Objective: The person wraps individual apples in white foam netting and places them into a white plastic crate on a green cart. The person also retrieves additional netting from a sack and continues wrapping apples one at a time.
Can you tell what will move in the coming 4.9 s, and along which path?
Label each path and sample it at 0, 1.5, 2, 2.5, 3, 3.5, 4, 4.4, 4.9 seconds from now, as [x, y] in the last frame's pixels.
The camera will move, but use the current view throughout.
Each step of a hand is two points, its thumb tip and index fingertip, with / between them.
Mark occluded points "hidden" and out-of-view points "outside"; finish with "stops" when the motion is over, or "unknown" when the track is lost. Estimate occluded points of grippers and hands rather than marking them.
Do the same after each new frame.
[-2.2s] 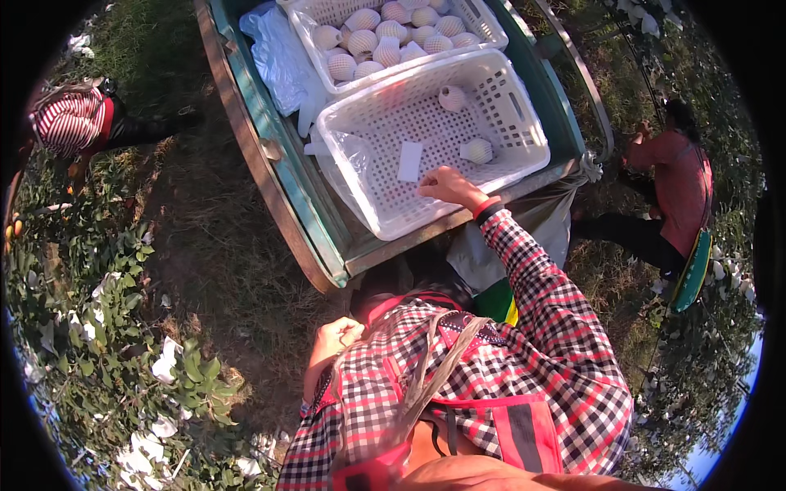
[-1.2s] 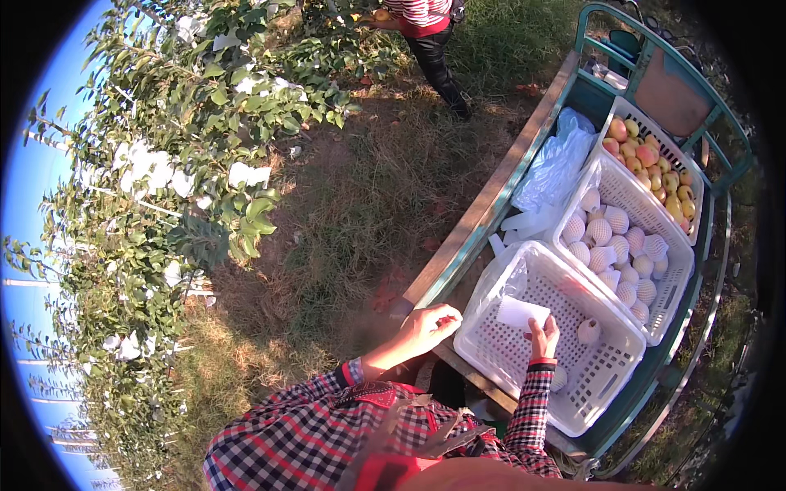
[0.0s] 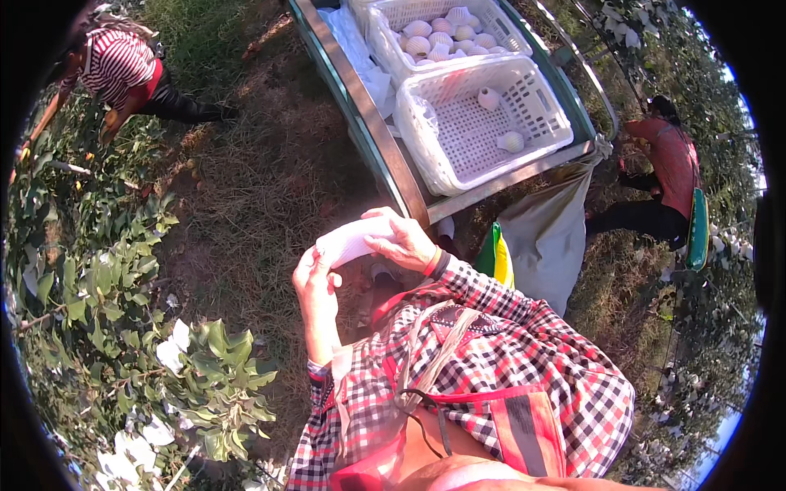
white foam net sleeve: [354, 239] [421, 235] [378, 205] [380, 222] [324, 168] [325, 129] [320, 135] [348, 123] [378, 172]
left hand: [326, 250]/[327, 242] [405, 250]/[421, 236] [378, 231]/[374, 203] [386, 249]/[379, 219] [355, 191]/[328, 163] [354, 138]/[321, 104] [350, 145]/[315, 111] [375, 136]/[350, 110] [377, 164]/[379, 165]
right hand: [369, 241]/[366, 218] [424, 225]/[415, 210] [646, 333]/[697, 286] [665, 385]/[669, 393] [645, 356]/[688, 338] [427, 119]/[441, 121] [381, 148]/[390, 135] [405, 188]/[422, 149] [423, 219]/[430, 193]

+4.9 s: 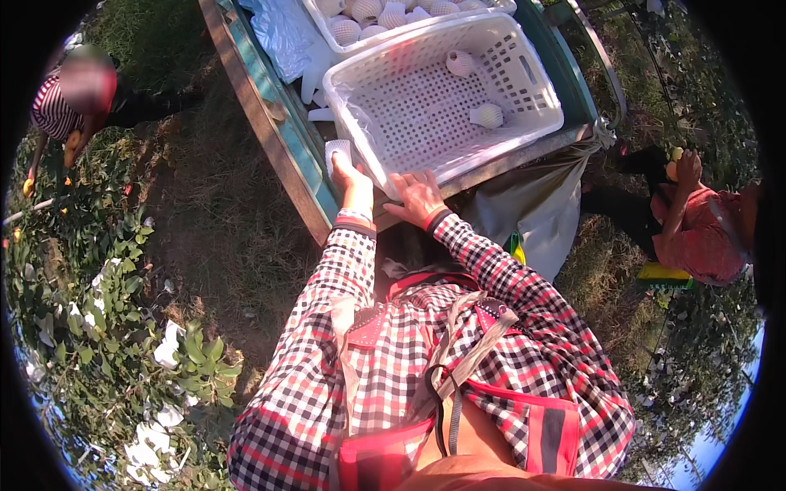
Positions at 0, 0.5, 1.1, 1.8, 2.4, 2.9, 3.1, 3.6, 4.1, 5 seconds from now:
white foam net sleeve: [338, 156] [349, 186] [373, 198] [424, 222] [376, 196] [375, 210] [375, 212] [388, 221] [384, 245] [396, 244]
left hand: [334, 149]/[340, 147] [350, 173]/[351, 172] [392, 212]/[385, 181] [424, 236]/[431, 216] [373, 214]/[374, 195] [374, 225]/[372, 208] [378, 229]/[374, 212] [390, 238]/[388, 221] [389, 260]/[385, 246] [399, 259]/[392, 245]
right hand: [387, 209]/[393, 179] [402, 202]/[407, 181] [428, 195]/[430, 175] [436, 188]/[421, 190] [439, 117]/[431, 121] [406, 141]/[409, 148] [410, 147]/[413, 155] [443, 111]/[428, 123] [424, 107]/[418, 118] [402, 124]/[417, 117]

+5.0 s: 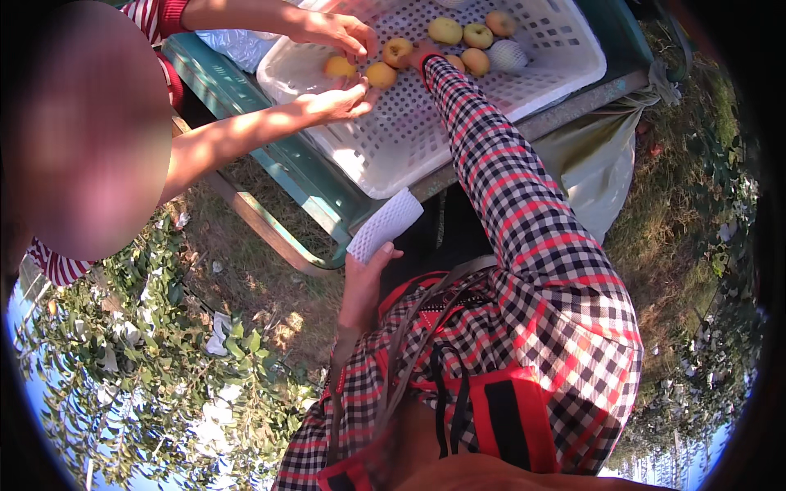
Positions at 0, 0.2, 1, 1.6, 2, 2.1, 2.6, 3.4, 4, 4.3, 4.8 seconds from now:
white foam net sleeve: [384, 225] [379, 206] [373, 152] [319, 102] [315, 125] [313, 136] [323, 136] [337, 153] [328, 253] [350, 270] [354, 277]
yellow apple: [397, 52] [393, 52] [376, 52] [268, 39] [288, 89] [298, 102] [362, 93] outside [244, 115] [272, 121] [311, 130]
left hand: [388, 244]/[383, 223] [383, 229]/[379, 208] [373, 174]/[374, 154] [362, 134]/[360, 126] [372, 165]/[353, 127] [370, 171]/[347, 132] [370, 164]/[353, 132] [365, 171]/[349, 150] [359, 254]/[350, 249] [378, 273]/[372, 266] [376, 283]/[372, 273]
right hand: [393, 62]/[413, 49] [394, 59]/[411, 40] [392, 56]/[392, 50] [399, 123]/[361, 43] [397, 138]/[367, 57] [395, 145]/[366, 64] [398, 126]/[382, 73] [443, 18]/outside [276, 116]/[256, 85] [316, 101]/[317, 92] [336, 105]/[342, 94]

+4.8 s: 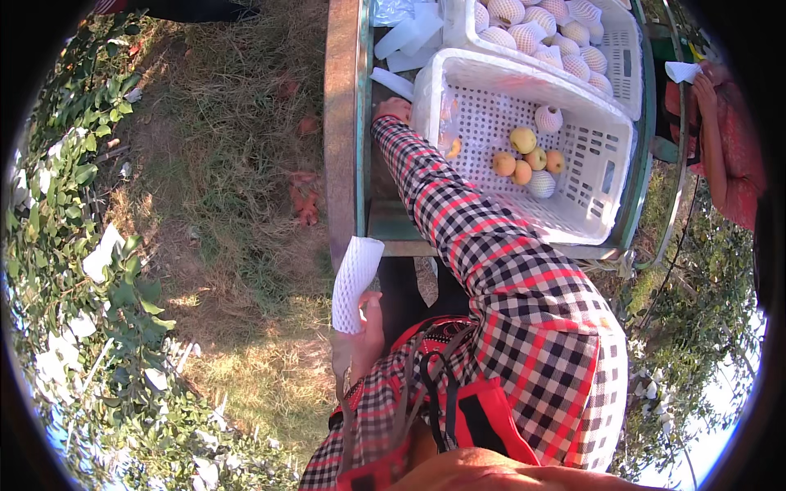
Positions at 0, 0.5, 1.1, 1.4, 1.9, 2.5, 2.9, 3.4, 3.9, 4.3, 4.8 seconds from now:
white foam net sleeve: [355, 284] [402, 251] [455, 206] [505, 188] [557, 297] [524, 259] [494, 241] [455, 160] [475, 163] stops
yellow apple: [394, 117] [394, 146] stops
red-yellow apple: [453, 147] [453, 147] [464, 143] [518, 178] [507, 291] [488, 258] [477, 231] [453, 160] [475, 163] stops
red-yellow apple: [455, 108] [455, 108] [455, 108] [455, 108] [455, 108] [455, 108] [455, 108] [455, 108] [455, 108] [446, 106] [551, 121]
white foam net sleeve: [393, 82] [393, 82] [393, 82] [393, 82] [393, 82] [393, 82] [393, 82] [393, 82] [393, 82] [390, 75] [417, 39]
left hand: [370, 299]/[368, 288] [382, 275]/[365, 244] [419, 244]/[413, 212] [478, 205]/[470, 167] [484, 293]/[492, 241] [473, 250]/[470, 212] [452, 220]/[440, 181] [414, 214]/[411, 192] [391, 96]/[385, 88] [382, 88]/[373, 77] [393, 63]/[401, 47]
right hand: [384, 108]/[394, 103] [446, 119]/[444, 127] [452, 153]/[461, 134] [500, 206]/[509, 147] [502, 228]/[485, 204] [498, 225]/[491, 213] [494, 226]/[482, 218] [434, 158]/[456, 143] [445, 125]/[454, 128] [426, 100]/[437, 104] [526, 118]/[498, 105]

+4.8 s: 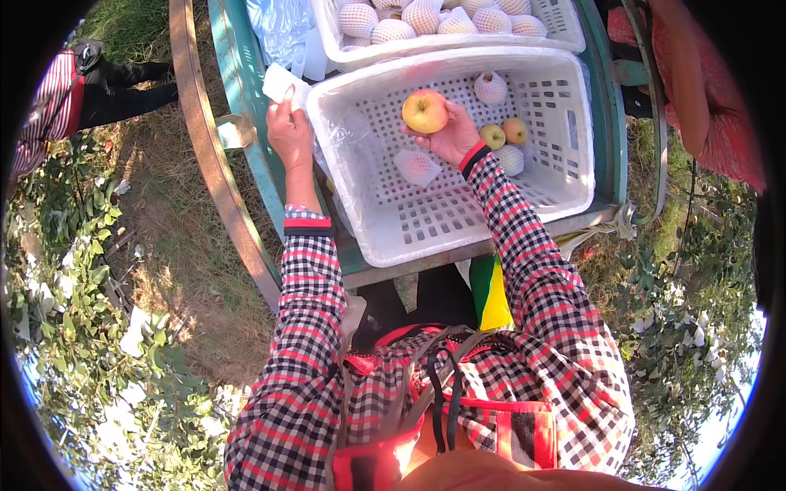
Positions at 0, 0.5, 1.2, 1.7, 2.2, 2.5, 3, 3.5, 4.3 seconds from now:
red-yellow apple: [425, 112] [473, 289] [438, 377] [433, 349] [410, 420] [414, 425] [416, 360] [412, 331] [389, 198]
white foam net sleeve: [285, 87] [351, 201] [402, 313] [413, 304] [423, 353] [450, 398] [430, 325] [414, 311] [389, 197]
left hand: [294, 108]/[293, 91] [353, 167]/[305, 131] [387, 238]/[395, 230] [408, 258]/[407, 223] [380, 322]/[399, 255] [342, 321]/[403, 278] [409, 256]/[377, 207] [406, 249]/[386, 219] [328, 196]/[327, 197]
right hand: [443, 102]/[413, 100] [499, 217]/[445, 158] [423, 279]/[427, 222] [419, 266]/[449, 192] [448, 257]/[447, 206] [410, 308]/[380, 283] [429, 247]/[442, 242] [432, 234]/[418, 223] [374, 195]/[396, 181]

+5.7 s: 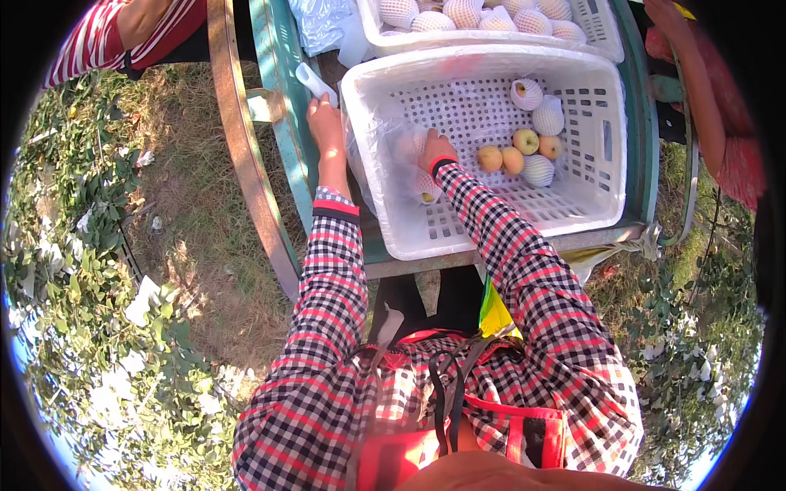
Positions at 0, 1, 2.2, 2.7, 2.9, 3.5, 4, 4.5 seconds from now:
white foam net sleeve: [413, 145] [438, 148] [438, 148] [438, 148] [438, 148] [438, 148] [438, 148] hidden
red-yellow apple: [413, 145] [438, 148] [438, 148] [438, 148] [438, 148] [438, 148] [438, 148] hidden
white foam net sleeve: [316, 83] [485, 245] [421, 220] [396, 169] [425, 174] [490, 304] [466, 234] [446, 202]
red-yellow apple: hidden hidden [460, 96] [487, 141] [465, 190] [445, 307] [438, 239] [446, 195]
left hand: [337, 98]/[335, 89] [433, 227]/[430, 210] [408, 241]/[414, 220] [419, 206]/[414, 165] [458, 223]/[450, 158] [406, 318]/[466, 263] [436, 251]/[432, 201] [440, 195]/[446, 181]
right hand: [416, 159]/[434, 134] [494, 241]/[498, 231] [445, 103]/[479, 92] [477, 168]/[497, 116] [464, 213]/[481, 152] [466, 258]/[452, 222] [479, 222]/[478, 211] [502, 213]/[499, 200]

